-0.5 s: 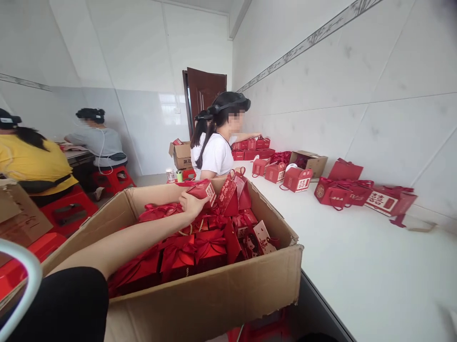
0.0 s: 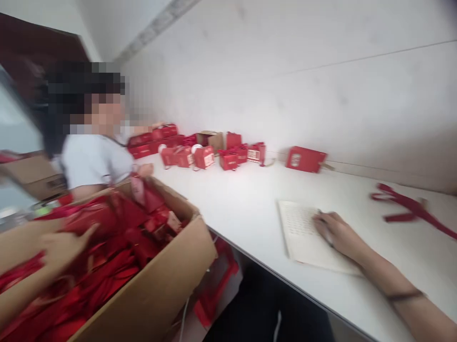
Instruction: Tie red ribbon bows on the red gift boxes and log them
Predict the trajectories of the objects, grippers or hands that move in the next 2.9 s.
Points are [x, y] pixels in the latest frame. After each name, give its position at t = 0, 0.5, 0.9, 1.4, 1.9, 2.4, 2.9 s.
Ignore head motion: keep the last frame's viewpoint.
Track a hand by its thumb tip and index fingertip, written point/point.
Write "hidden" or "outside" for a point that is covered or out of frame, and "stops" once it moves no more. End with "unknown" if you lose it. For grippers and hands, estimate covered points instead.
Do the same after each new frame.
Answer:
clear pen with black grip: [326, 228] [349, 218] [352, 224] [355, 231] [359, 228] [360, 232] [378, 222]
lined notepad with handwriting: [311, 237] [311, 237] [304, 238] [308, 247] [309, 245] [309, 244] [313, 242]
right hand: [318, 223]/[316, 224] [327, 204]/[320, 212] [314, 215]/[322, 224] [317, 223]/[332, 233] [319, 225]/[334, 233] [320, 226]/[334, 234] [339, 207]/[350, 222]

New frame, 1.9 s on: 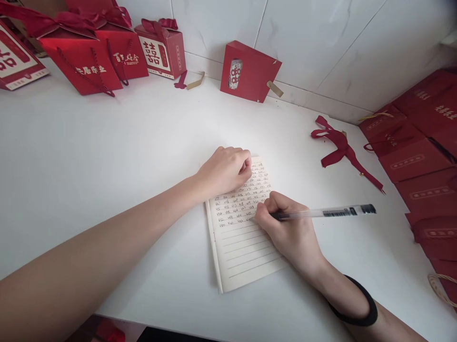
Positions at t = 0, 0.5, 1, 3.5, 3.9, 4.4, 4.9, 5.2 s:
small red gift bag with ribbon bow: [81, 64] [81, 64] [81, 64] [115, 106] [177, 202] [174, 213] [181, 215] [181, 215]
clear pen with black grip: [319, 213] [320, 220] [340, 193] [354, 193] [265, 246] outside outside hidden
lined notepad with handwriting: [244, 228] [244, 229] [250, 229] [249, 239] stops
left hand: [246, 169]/[246, 174] [246, 168]/[245, 173] [245, 169]/[244, 175] [88, 103]/[58, 44] [104, 286]/[150, 150] [148, 210]/[151, 205] [148, 218]/[151, 221] [144, 233]/[141, 225]
right hand: [260, 208]/[281, 221] [262, 208]/[281, 222] [290, 171]/[298, 190] [348, 176]/[331, 180] [214, 239]/[221, 211] unknown

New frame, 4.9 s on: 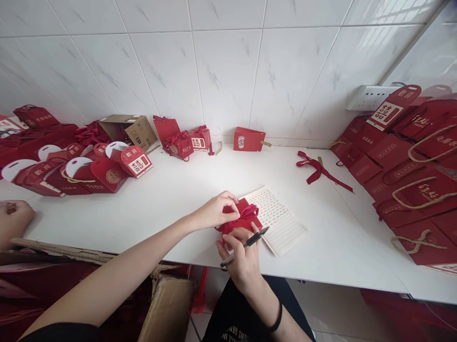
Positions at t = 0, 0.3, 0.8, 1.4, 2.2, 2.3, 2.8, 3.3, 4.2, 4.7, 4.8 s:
clear pen with black grip: [245, 247] [248, 249] [249, 251] [265, 253] [273, 208] [274, 208] [282, 227] [279, 245] [317, 216] [305, 223] [313, 225]
left hand: [240, 214]/[237, 218] [239, 220]/[235, 219] [238, 221]/[236, 219] [239, 220]/[236, 218] [239, 225]/[238, 223] [240, 225]/[237, 222] [244, 219]/[238, 219] stops
right hand: [227, 239]/[224, 237] [233, 240]/[226, 244] [232, 246]/[230, 253] [249, 246]/[249, 249] [257, 201]/[263, 204] [259, 201]/[265, 204] [266, 220]/[269, 224] [260, 238]/[264, 242] [312, 218]/[306, 215] [305, 219]/[304, 212] [312, 221]/[314, 214]

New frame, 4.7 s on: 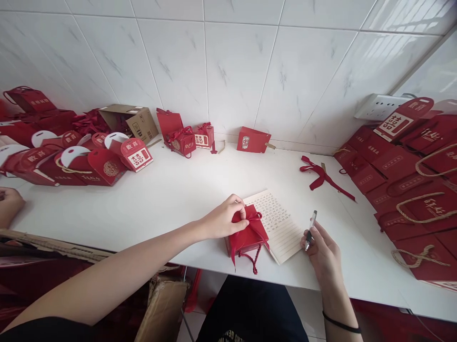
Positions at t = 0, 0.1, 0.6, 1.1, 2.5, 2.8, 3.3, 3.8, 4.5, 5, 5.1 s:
right hand: [310, 227]/[308, 219] [317, 230]/[318, 222] [317, 234]/[319, 237] [268, 220]/[263, 221] [263, 218]/[261, 219] [263, 216]/[261, 217] [264, 216]/[262, 218] [262, 217]/[261, 219] [263, 236]/[269, 249] [261, 246]/[265, 259] [261, 245]/[268, 258]

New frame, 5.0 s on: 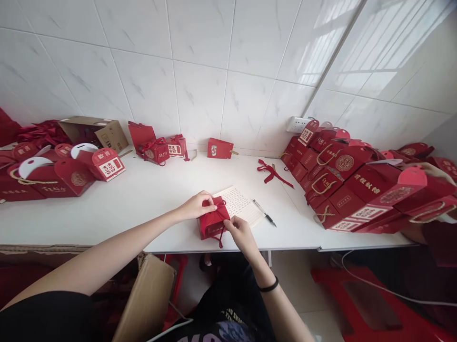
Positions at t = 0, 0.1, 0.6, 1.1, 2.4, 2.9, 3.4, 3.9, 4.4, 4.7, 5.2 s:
small red gift bag with ribbon bow: [213, 219] [213, 218] [221, 218] [230, 219] stops
left hand: [218, 207]/[212, 209] [218, 207]/[212, 208] [224, 207]/[216, 210] [232, 208]/[227, 210] [228, 217]/[230, 219] [231, 219]/[232, 219] [230, 216]/[228, 209] [218, 217]/[215, 233] [222, 216]/[220, 224] [218, 223]/[217, 219] [218, 221]/[223, 221]
right hand: [226, 219]/[230, 229] [226, 218]/[232, 228] [234, 222]/[241, 230] [245, 223]/[255, 228] [226, 248]/[227, 266] [231, 252]/[233, 268] [257, 255]/[266, 269] [240, 203]/[242, 214] [243, 205]/[251, 217] stops

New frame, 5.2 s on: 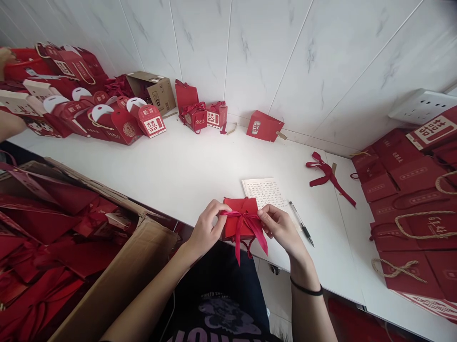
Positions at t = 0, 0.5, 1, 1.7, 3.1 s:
left hand: [224, 212]/[230, 214] [225, 206]/[217, 224] [231, 206]/[225, 218] [227, 210]/[223, 221] [230, 211]/[224, 221]
right hand: [259, 208]/[263, 221] [257, 205]/[259, 214] [254, 205]/[274, 223] [260, 206]/[267, 225] [261, 208]/[261, 225]

